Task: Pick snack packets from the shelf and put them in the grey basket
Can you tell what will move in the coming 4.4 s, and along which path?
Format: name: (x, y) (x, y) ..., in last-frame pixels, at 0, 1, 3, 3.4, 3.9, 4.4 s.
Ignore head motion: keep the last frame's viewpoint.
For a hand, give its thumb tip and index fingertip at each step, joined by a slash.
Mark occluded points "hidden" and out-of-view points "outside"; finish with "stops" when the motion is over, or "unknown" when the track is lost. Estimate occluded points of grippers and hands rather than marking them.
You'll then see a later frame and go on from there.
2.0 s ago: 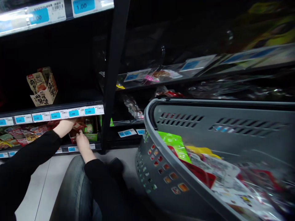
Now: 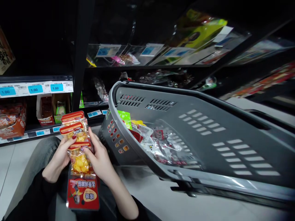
bunch of red snack packets: (81, 161) (73, 148) (67, 151) (72, 146) (68, 149) (69, 164)
red and clear snack packet: (82, 161) (93, 158) (83, 151) (102, 137) (107, 137) (88, 138)
left hand: (77, 136)/(76, 131) (75, 136)/(74, 131) (72, 137)/(71, 134) (72, 136)/(72, 132) (69, 139)/(68, 131) (71, 156)/(66, 150)
right hand: (84, 146)/(87, 126) (104, 141)/(102, 137) (94, 158)/(106, 150) (107, 147)/(106, 153) (117, 151)/(109, 151) (98, 144)/(92, 147)

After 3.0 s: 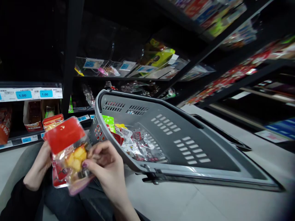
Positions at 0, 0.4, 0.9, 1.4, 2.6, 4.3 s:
bunch of red snack packets: (56, 157) (61, 151) (57, 155) (58, 170) (64, 146) (55, 151)
red and clear snack packet: (71, 155) (89, 141) (93, 140) (77, 142) hidden hidden
red and clear snack packet: hidden hidden hidden hidden (68, 161) (74, 148)
left hand: (61, 142)/(61, 139) (61, 141)/(61, 137) (58, 144)/(57, 136) (60, 161)/(55, 155) (54, 134)/(65, 133) (54, 136)/(56, 132)
right hand: (81, 161)/(92, 152) (93, 149)/(92, 155) (101, 152)/(94, 153) (86, 147)/(80, 151) (76, 149)/(78, 156) (84, 153)/(86, 148)

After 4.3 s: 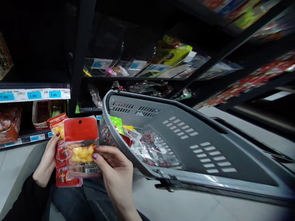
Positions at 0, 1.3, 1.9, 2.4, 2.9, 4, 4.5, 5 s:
bunch of red snack packets: (62, 150) (67, 150) (67, 152) (65, 153) (66, 165) (64, 157) hidden hidden
red and clear snack packet: (83, 148) (122, 163) (130, 166) (102, 146) (89, 147) (79, 143) hidden hidden
red and clear snack packet: hidden hidden hidden hidden hidden hidden (96, 148) (101, 157)
left hand: (62, 135)/(63, 131) (62, 135)/(64, 133) (63, 135)/(67, 132) (61, 137)/(67, 135) (62, 146)/(69, 145) (61, 140)/(74, 141) unknown
right hand: (93, 154)/(95, 149) (114, 149)/(103, 155) (116, 151)/(114, 153) (112, 154)/(116, 140) (99, 147)/(94, 145) (89, 144)/(86, 141) (104, 151)/(98, 142) (110, 153)/(105, 155)

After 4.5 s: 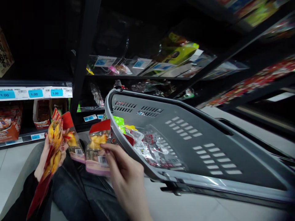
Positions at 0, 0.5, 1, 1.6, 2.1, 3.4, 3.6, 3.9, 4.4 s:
bunch of red snack packets: hidden hidden hidden (73, 159) (77, 159) (73, 166) (70, 152) (68, 157) (62, 155)
red and clear snack packet: (99, 149) (104, 159) (96, 159) hidden hidden hidden hidden hidden hidden
red and clear snack packet: hidden hidden hidden hidden hidden (76, 142) (75, 140) (99, 147) (109, 152)
right hand: (108, 153)/(101, 143) (114, 155)/(109, 156) (103, 143)/(97, 150) (86, 152)/(89, 157) (94, 145)/(93, 150) (76, 145)/(84, 135) (68, 152)/(79, 139) (101, 151)/(93, 143) (117, 156)/(102, 146)

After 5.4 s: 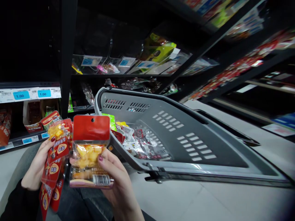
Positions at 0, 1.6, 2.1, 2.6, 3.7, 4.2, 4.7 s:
bunch of red snack packets: (55, 158) hidden (58, 160) (65, 161) (64, 166) (70, 166) (67, 163)
red and clear snack packet: (91, 152) (84, 159) (83, 156) (80, 148) (83, 140) hidden hidden
right hand: (97, 155)/(84, 146) (75, 157)/(72, 141) (87, 149)/(76, 141) (77, 153)/(74, 140) (80, 147)/(77, 141) (80, 154)/(81, 134) (83, 149)/(85, 151)

